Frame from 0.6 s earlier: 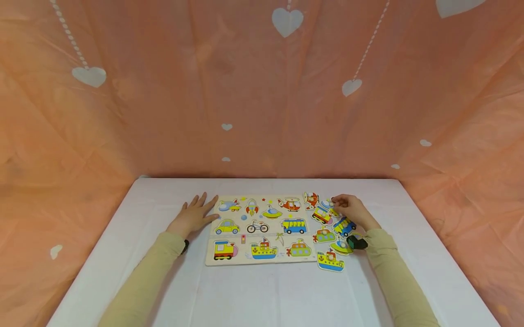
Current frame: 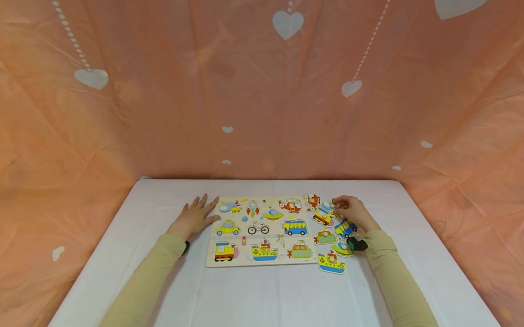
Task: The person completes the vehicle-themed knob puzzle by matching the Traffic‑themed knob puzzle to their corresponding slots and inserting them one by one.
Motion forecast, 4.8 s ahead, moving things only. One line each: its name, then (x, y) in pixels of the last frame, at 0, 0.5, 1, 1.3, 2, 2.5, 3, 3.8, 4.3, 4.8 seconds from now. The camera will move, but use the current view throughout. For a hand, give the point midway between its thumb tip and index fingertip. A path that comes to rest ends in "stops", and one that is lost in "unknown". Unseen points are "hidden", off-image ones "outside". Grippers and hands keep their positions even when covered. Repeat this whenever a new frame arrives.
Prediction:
blue and yellow helicopter puzzle piece: (327, 209) (327, 209) (328, 209) (328, 209) (328, 209) (327, 207) (319, 204) (297, 202) (280, 204) (262, 208)
right hand: (330, 207) (330, 206) (329, 207) (329, 206) (330, 206) (327, 204) (319, 201) (296, 199) (278, 200) (261, 205)

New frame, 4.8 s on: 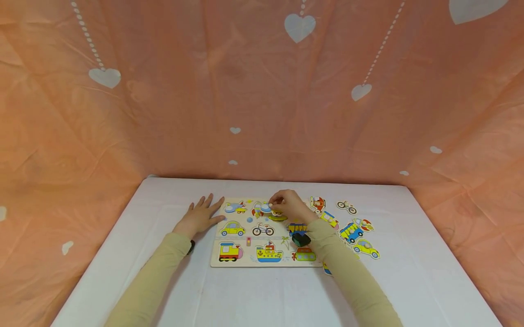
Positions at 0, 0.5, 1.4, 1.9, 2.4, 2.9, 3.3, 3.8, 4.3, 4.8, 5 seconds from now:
blue and yellow helicopter puzzle piece: (268, 209) (255, 209) (239, 209) (235, 210) stops
right hand: (266, 206) (253, 205) (238, 206) (233, 206) (230, 207) (229, 205) (230, 205) (232, 205) (240, 201) (249, 198) unknown

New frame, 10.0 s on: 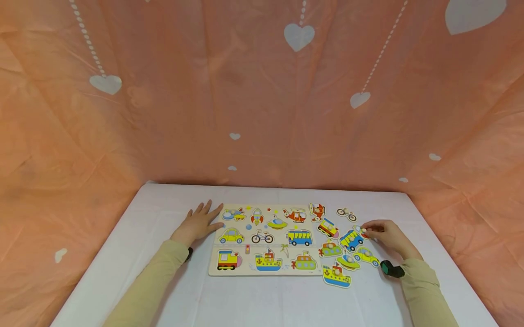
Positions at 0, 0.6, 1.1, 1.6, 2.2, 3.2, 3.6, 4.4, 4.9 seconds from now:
rocket puzzle piece: (363, 232) (365, 230) (358, 226) (344, 222) (321, 218) (292, 219) (283, 220) (269, 221) (263, 221)
right hand: (360, 231) (361, 229) (355, 225) (341, 222) (318, 218) (289, 216) (280, 219) (265, 221) (259, 220)

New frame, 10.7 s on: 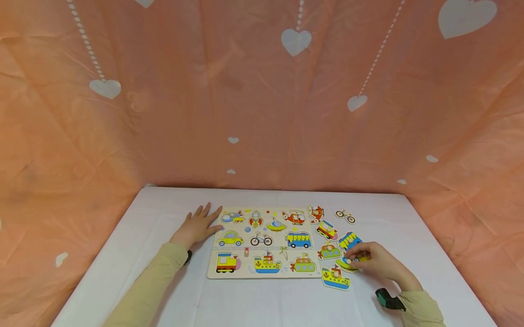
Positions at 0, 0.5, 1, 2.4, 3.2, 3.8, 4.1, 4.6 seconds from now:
yellow flying saucer puzzle piece: (347, 264) (347, 264) (346, 264) (324, 246) (299, 235) (286, 233) (279, 231) (276, 228)
right hand: (345, 262) (343, 262) (344, 264) (321, 244) (297, 233) (284, 230) (279, 228) (274, 227)

